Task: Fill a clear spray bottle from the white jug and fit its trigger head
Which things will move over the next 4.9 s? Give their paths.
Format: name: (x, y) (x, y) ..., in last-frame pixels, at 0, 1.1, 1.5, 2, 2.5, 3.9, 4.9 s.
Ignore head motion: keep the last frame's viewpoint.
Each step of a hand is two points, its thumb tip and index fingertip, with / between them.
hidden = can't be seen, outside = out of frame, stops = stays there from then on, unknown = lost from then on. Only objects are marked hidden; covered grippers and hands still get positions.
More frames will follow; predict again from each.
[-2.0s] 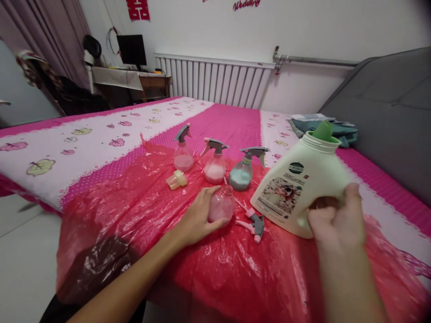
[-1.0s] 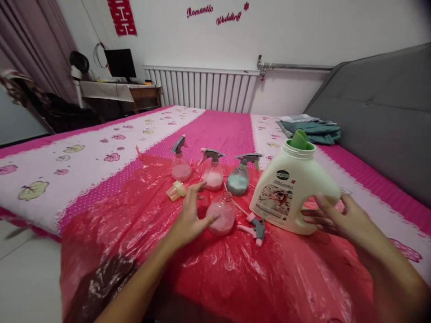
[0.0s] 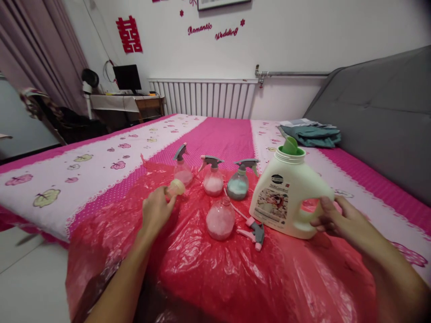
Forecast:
white detergent jug: (290, 195) (280, 196) (277, 195) (276, 196) (277, 196) stops
translucent jug cap: (176, 188) (264, 153) (266, 155) (265, 156) (268, 158) (268, 156) (275, 161)
left hand: (173, 193)/(170, 193) (276, 156)/(264, 148) (277, 158)/(277, 146) (287, 162)/(259, 156) (276, 166)/(280, 154) (292, 161)/(260, 156) (290, 170)/(284, 152)
right hand: (315, 196)/(319, 205) (305, 198)/(301, 194) (303, 199)/(302, 195) (303, 201)/(300, 196) (304, 201)/(299, 196) (307, 202)/(301, 197) (311, 202)/(301, 195)

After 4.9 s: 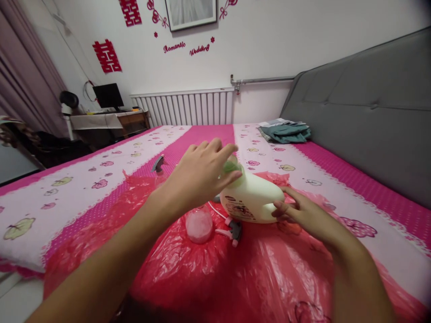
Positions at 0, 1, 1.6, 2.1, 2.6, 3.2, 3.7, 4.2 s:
white detergent jug: (251, 196) (248, 196) (272, 188) (274, 187) (272, 187) stops
translucent jug cap: (230, 166) (227, 171) (271, 140) stops
grey and pink trigger head: (234, 231) (234, 231) (234, 231) (234, 231) (234, 231) (234, 231) (230, 224) (237, 218)
left hand: (239, 173)/(237, 158) (229, 178)/(232, 171) (187, 205)/(183, 185) (184, 218)/(189, 213) (189, 221)/(191, 212) (190, 221)/(192, 213) (192, 223)/(193, 215) (193, 224)/(194, 214)
right hand: (271, 198)/(269, 192) (269, 204)/(265, 199) (287, 192)/(287, 197) (290, 195)/(296, 198) unknown

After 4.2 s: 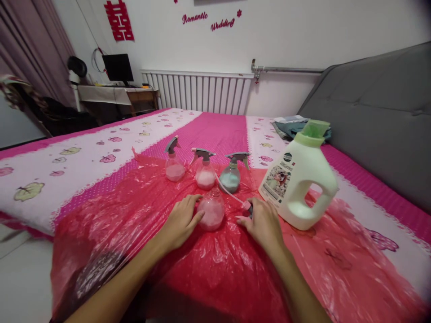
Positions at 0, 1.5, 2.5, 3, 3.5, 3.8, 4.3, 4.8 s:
right hand: (240, 216)/(245, 209) (239, 216)/(241, 205) (229, 209)/(238, 199) (228, 207)/(237, 198) (226, 208)/(236, 202) (227, 207)/(234, 206) (231, 209)/(235, 211) (230, 214)/(235, 209)

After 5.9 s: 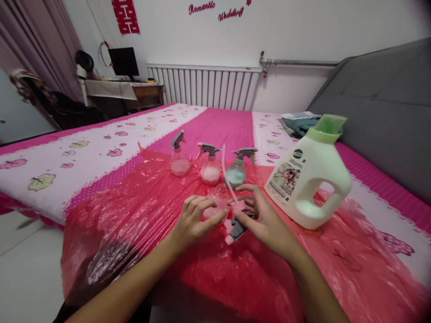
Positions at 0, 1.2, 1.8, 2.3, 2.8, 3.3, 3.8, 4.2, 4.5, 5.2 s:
grey and pink trigger head: (238, 226) (155, 163) (167, 149) (214, 176) (211, 177) (214, 178) (213, 177) (212, 180) (222, 181) (223, 177)
left hand: (215, 215)/(224, 213) (158, 175)/(163, 183) (166, 164)/(172, 165) (205, 180)/(207, 185) (199, 183)/(202, 178) (203, 187)/(205, 171) (217, 192)/(218, 183) (223, 199)/(221, 182) (224, 199)/(224, 190) (224, 198)/(219, 187)
right hand: (232, 209)/(234, 192) (216, 218)/(221, 193) (212, 220)/(219, 195) (212, 220)/(220, 195) (212, 219)/(221, 195) (214, 220)/(221, 194) (220, 207)/(228, 187) (219, 181)/(211, 166) (230, 180)/(223, 175) (219, 186)/(223, 184)

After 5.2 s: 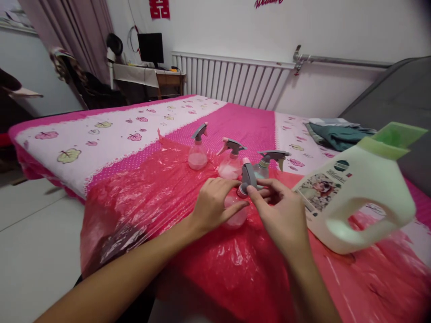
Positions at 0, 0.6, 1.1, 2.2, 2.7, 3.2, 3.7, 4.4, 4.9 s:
grey and pink trigger head: (249, 176) (247, 194) (250, 187) (251, 190) (252, 181) (256, 183) (256, 184) (253, 184) (258, 184)
left hand: (248, 199)/(242, 186) (247, 200)/(255, 194) (250, 201)/(253, 188) (250, 197)/(259, 194) (251, 199)/(254, 189) (245, 198)/(252, 184) (247, 196)/(253, 189) (246, 193)/(256, 189) (248, 197)/(253, 186)
right hand: (246, 185)/(249, 184) (252, 184)/(260, 164) (249, 184)/(253, 172) (257, 193)/(255, 178) (248, 194)/(252, 190) (245, 197)/(247, 189) (249, 199)/(247, 192) (255, 187)/(263, 161) (257, 186)/(255, 174)

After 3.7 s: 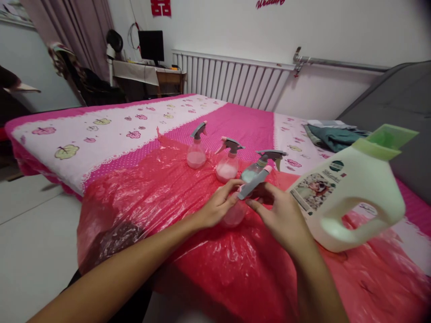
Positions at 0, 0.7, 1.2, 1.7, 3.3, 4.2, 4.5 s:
grey and pink trigger head: (254, 183) (251, 183) (255, 183) (242, 189) (245, 180) stops
right hand: (247, 197)/(245, 191) (252, 185)/(261, 160) (254, 185)/(253, 173) (241, 200)/(234, 177) (238, 182)/(241, 161) unknown

